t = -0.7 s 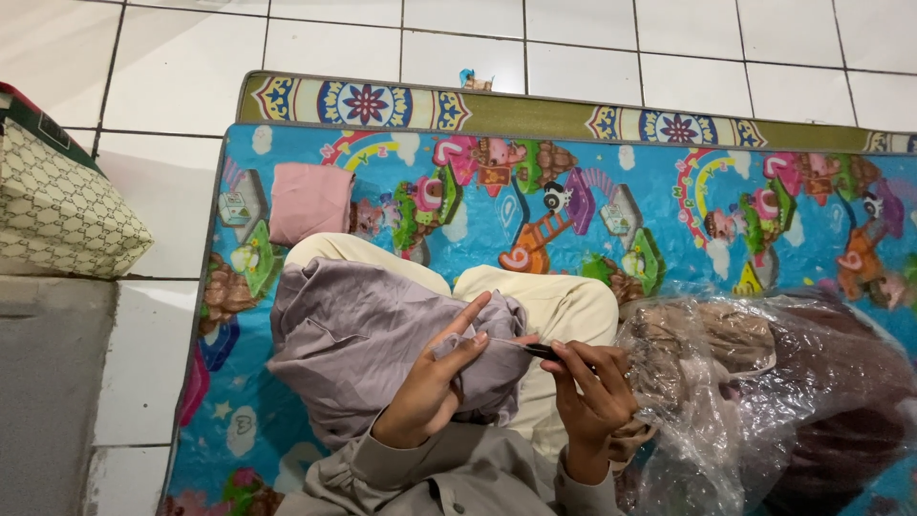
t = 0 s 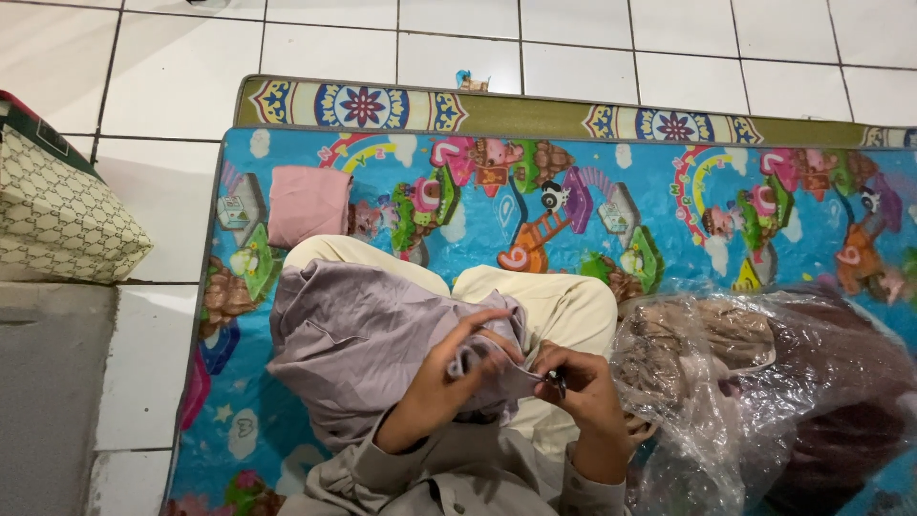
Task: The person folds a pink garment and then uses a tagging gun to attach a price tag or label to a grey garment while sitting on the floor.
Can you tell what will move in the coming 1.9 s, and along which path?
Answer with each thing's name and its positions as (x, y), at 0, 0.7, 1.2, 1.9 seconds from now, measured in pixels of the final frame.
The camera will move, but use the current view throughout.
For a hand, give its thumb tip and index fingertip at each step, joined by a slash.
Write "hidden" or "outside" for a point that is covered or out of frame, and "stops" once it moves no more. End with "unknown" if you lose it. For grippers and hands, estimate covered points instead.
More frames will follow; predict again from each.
small black thread snips: (559, 381) (577, 371) (563, 378) (553, 382)
left hand: (503, 365)/(512, 318) (514, 376)/(520, 372) (512, 376)/(524, 380) (515, 377)/(527, 382)
right hand: (535, 392)/(539, 382) (550, 376)/(553, 371) (549, 386)/(561, 357) (543, 386)/(551, 365)

